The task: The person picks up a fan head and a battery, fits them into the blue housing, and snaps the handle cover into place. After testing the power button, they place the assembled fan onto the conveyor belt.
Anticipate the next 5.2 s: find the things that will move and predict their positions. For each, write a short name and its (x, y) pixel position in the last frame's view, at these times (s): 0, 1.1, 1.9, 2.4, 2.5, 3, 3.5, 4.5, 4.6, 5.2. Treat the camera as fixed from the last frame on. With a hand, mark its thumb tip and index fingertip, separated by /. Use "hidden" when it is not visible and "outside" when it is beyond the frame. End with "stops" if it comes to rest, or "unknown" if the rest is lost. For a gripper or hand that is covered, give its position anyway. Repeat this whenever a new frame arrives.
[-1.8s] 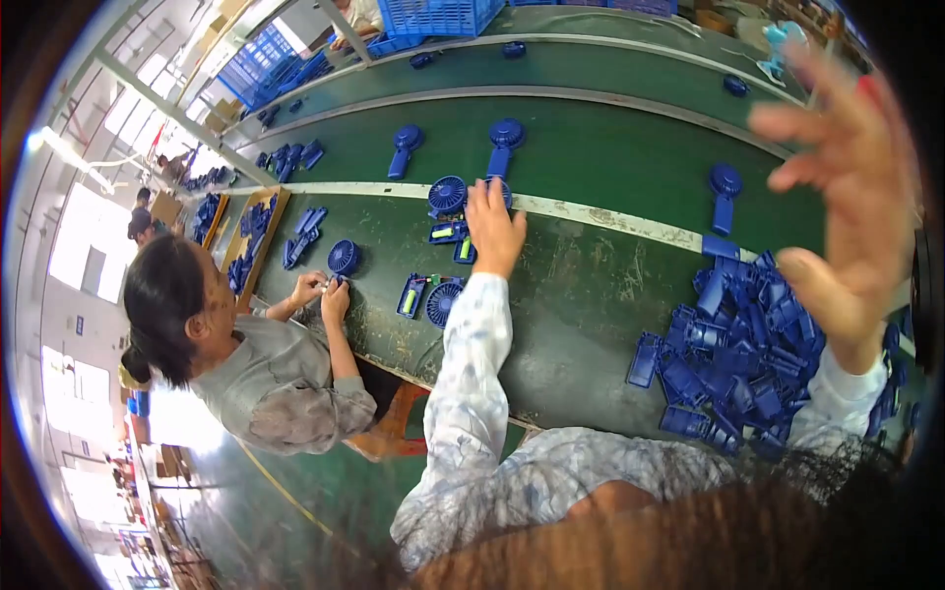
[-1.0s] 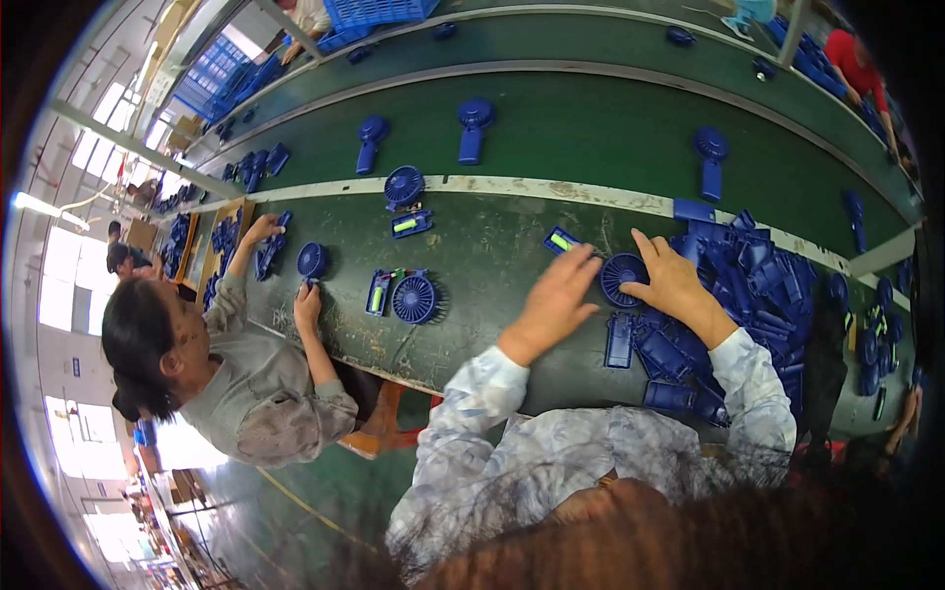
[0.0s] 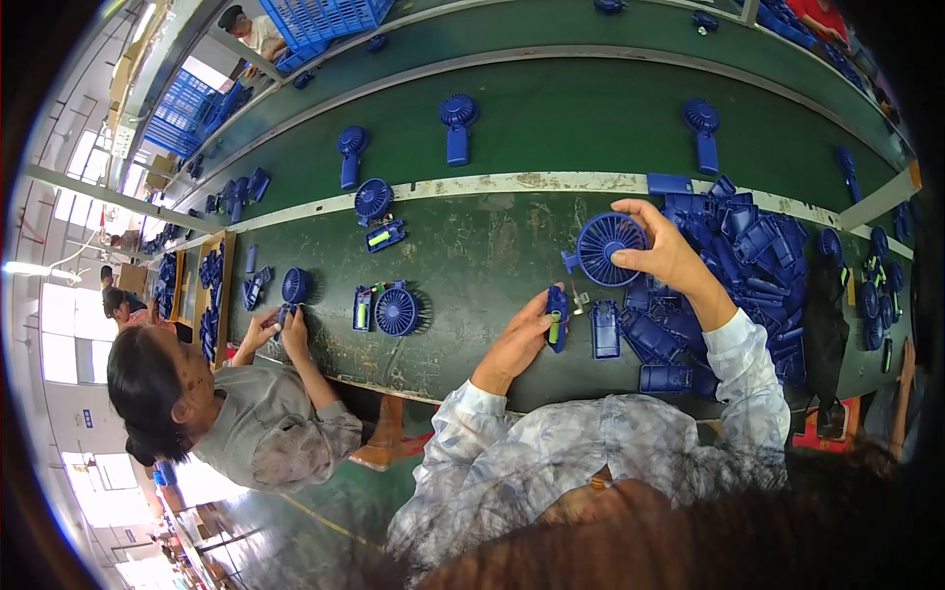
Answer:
round blue fan head: (611, 248) (614, 275) (558, 261) (557, 272) (557, 277) stops
blue handle housing with battery: (557, 316) (586, 333) (572, 339) (585, 328) (588, 333) (586, 341) stops
left hand: (556, 317)/(563, 287) (598, 314)/(603, 314) (556, 301)/(576, 305) (564, 296)/(581, 292) (567, 300)/(582, 297) (567, 310)/(577, 310) (562, 308)/(574, 310) (558, 311)/(569, 317) stops
right hand: (615, 259)/(613, 209) (617, 284)/(604, 239) (604, 231)/(598, 211) (591, 281)/(587, 269) (588, 286)/(582, 275) (587, 319)/(582, 311) (585, 316)/(578, 310) (588, 327)/(578, 322) (587, 327)/(578, 323) (589, 343)/(583, 335)

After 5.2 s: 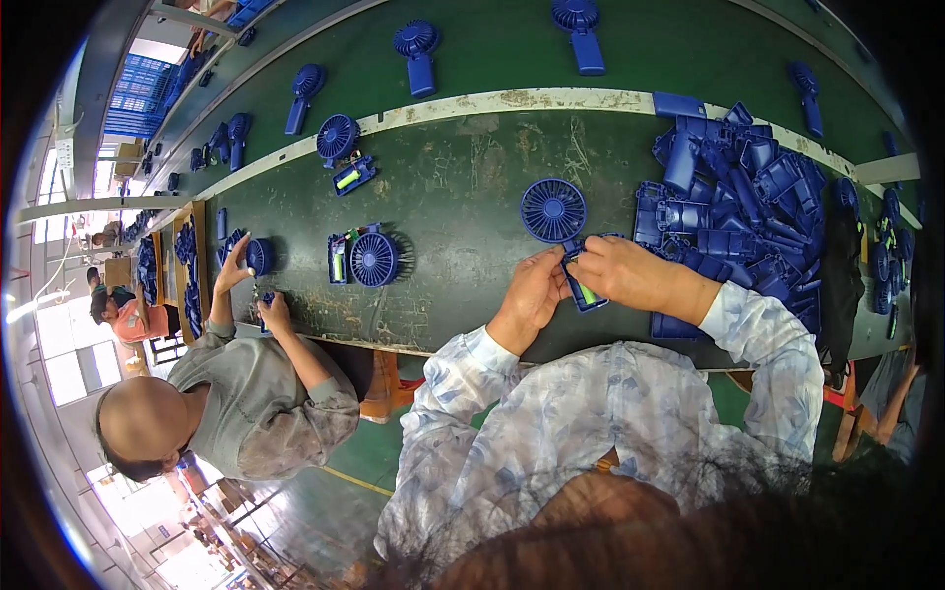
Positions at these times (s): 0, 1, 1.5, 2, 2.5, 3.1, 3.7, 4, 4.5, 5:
round blue fan head: (554, 211) (554, 208) (552, 206) (553, 207) (551, 207) (551, 207) (536, 214) (526, 214) stops
blue handle cover: (625, 288) (625, 288) (625, 288) (625, 288) (625, 288) (625, 288) (625, 288) (619, 265) (612, 244) (599, 236)
right hand: (594, 281)/(587, 272) (595, 257)/(594, 251) (581, 288)/(579, 284) (584, 278)/(586, 273) (604, 295)/(598, 282) (591, 251)/(593, 246) (606, 268)/(609, 246) (619, 309)/(623, 267) (633, 251)/(632, 231) (625, 259)/(619, 225)

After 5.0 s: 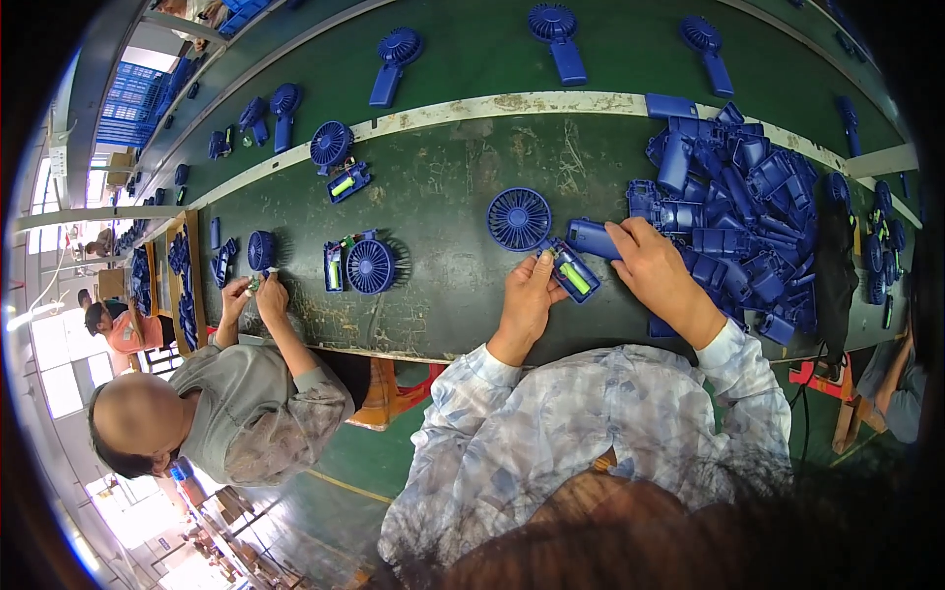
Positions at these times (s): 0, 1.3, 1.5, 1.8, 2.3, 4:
blue handle cover: (595, 239) (603, 228) (603, 228) (603, 228) (603, 228) (578, 269)
left hand: (543, 253)/(557, 255) (553, 259)/(559, 251) (552, 259)/(558, 251) (554, 260)/(559, 251) (556, 262)/(559, 251) (561, 271)/(550, 244)
right hand: (620, 262)/(613, 228) (582, 285)/(578, 278) (584, 291)/(585, 286) (582, 280)/(582, 275) (585, 265)/(591, 267) (597, 294)/(596, 247)

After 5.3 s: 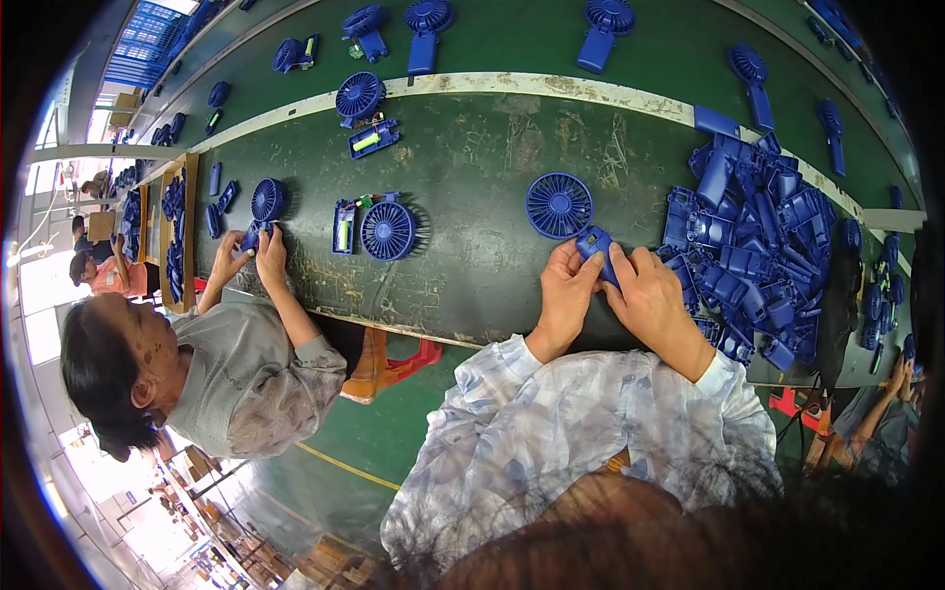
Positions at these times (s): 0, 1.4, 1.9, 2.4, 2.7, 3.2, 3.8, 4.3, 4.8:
round blue fan head: (560, 205) (633, 195) (660, 162) (598, 25) outside (727, 26) stops
blue handle housing with battery: (595, 265) (613, 278) (630, 251) (603, 99) (629, 37) (660, 57) stops
blue handle cover: (602, 260) (618, 275) (637, 249) (606, 97) (629, 35) (660, 57) stops
round blue fan head: (388, 230) (388, 230) (388, 230) (388, 230) (388, 230) (388, 230) (388, 230) (490, 165) (562, 184)
blue handle housing with battery: (344, 229) (344, 229) (344, 229) (344, 229) (344, 229) (344, 229) (344, 229) (431, 215) (554, 251)
left hand: (596, 255)/(592, 237) (621, 284)/(608, 237) (634, 265)/(628, 213) (605, 224)/(594, 187) (565, 199)/(563, 182) (442, 220)/(396, 199) (484, 228)/(470, 202) (453, 220)/(415, 198) (489, 224)/(515, 207)
right hand: (611, 287)/(616, 246) (621, 270)/(634, 264) (650, 223)/(622, 229) (601, 112)/(606, 103) (613, 46)/(634, 28) (598, 63)/(592, 42) (514, 159)/(535, 128) (494, 178)/(506, 133) (565, 210)/(542, 137)

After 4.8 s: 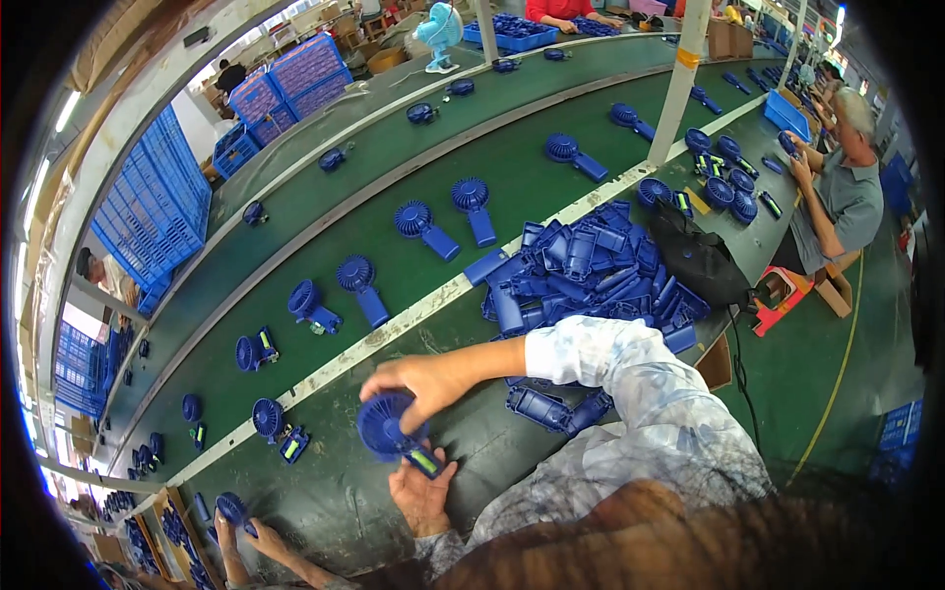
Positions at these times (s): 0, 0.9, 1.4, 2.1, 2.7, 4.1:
round blue fan head: (390, 423) (426, 400) (437, 407) (475, 398) (452, 408) (443, 408)
blue handle housing with battery: (424, 460) (430, 450) (440, 453) (462, 454) (454, 461) (463, 453)
blue fan with loose handle: (310, 307) (310, 307) (310, 307) (336, 283) (334, 434) (344, 433)
left hand: (397, 464)/(408, 441) (471, 445)/(463, 425) (472, 436)/(478, 431) (496, 428)/(503, 427) (479, 429)/(491, 426) (467, 431)/(480, 423)
right hand: (412, 432)/(369, 400) (453, 396)/(417, 378) (464, 403)/(426, 392) (346, 319)/(344, 291) (376, 442)/(351, 429) (489, 425)/(477, 416)

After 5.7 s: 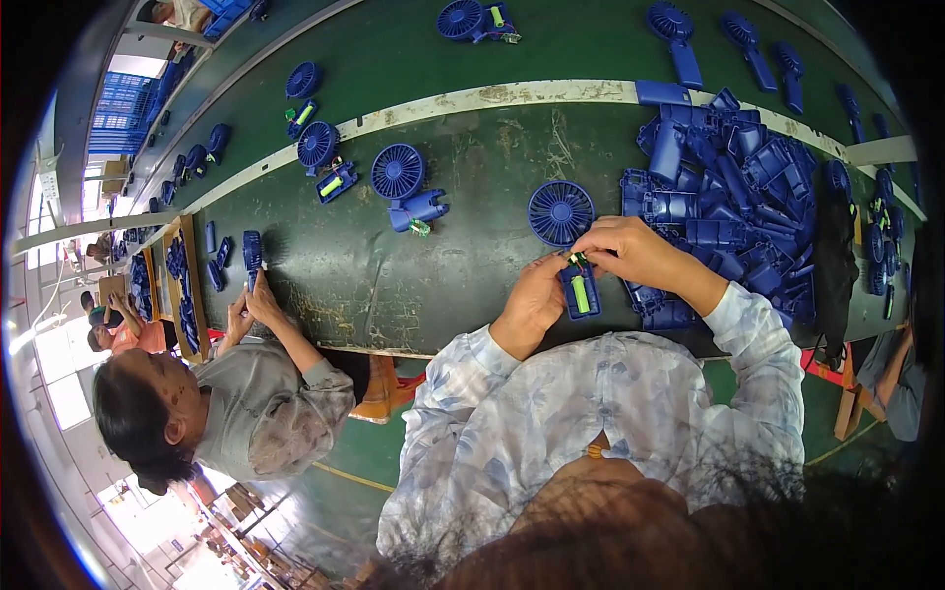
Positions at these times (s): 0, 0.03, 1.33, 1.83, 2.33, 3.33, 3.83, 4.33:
right hand: (590, 256)/(580, 251) (590, 255)/(580, 249) (591, 263)/(581, 254) (592, 269)/(589, 265) (590, 274)/(591, 269) (597, 258)/(595, 252) stops

